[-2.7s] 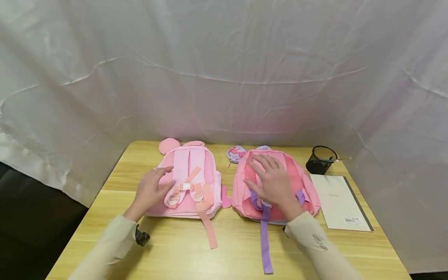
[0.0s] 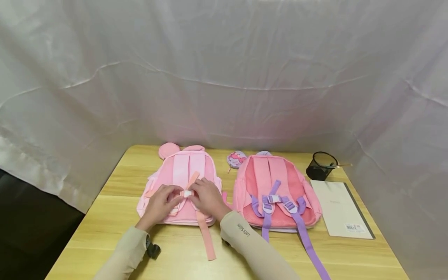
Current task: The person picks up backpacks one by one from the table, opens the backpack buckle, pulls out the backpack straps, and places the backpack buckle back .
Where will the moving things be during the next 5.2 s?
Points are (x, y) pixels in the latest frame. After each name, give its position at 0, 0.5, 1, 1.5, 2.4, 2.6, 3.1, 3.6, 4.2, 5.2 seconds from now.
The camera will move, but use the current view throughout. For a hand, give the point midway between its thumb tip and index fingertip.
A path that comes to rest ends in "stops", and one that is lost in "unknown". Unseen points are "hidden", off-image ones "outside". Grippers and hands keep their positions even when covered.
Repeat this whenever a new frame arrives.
left hand: (184, 194) (184, 194) (184, 194) (184, 194) (184, 189) (182, 186) stops
right hand: (190, 194) (191, 194) (192, 194) (194, 193) (195, 191) (195, 190) (193, 192) (195, 182) (186, 182) (186, 188)

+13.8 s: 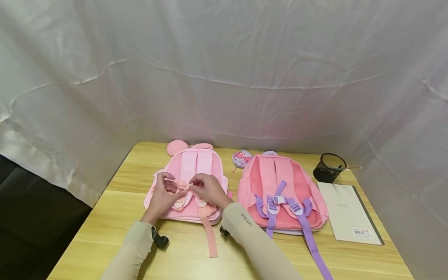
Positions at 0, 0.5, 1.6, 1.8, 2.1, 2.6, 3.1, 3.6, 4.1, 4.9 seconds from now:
left hand: (183, 186) (188, 193) (187, 195) (187, 195) (188, 195) (189, 194) (190, 191) (191, 194) (191, 194) (193, 190)

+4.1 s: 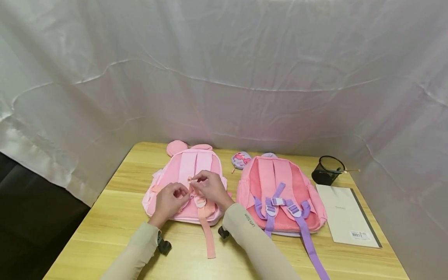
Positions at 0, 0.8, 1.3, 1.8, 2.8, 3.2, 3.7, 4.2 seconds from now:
left hand: (190, 195) (192, 190) (192, 192) (193, 193) (195, 186) (195, 183) (194, 183) (191, 182)

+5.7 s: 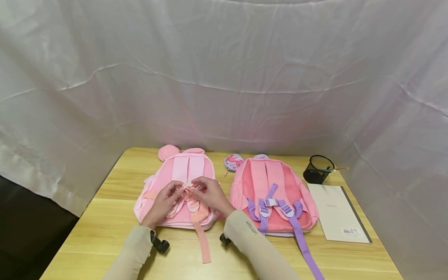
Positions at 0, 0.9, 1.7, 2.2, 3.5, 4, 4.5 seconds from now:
left hand: (185, 187) (186, 189) (187, 190) (188, 191) (191, 196) stops

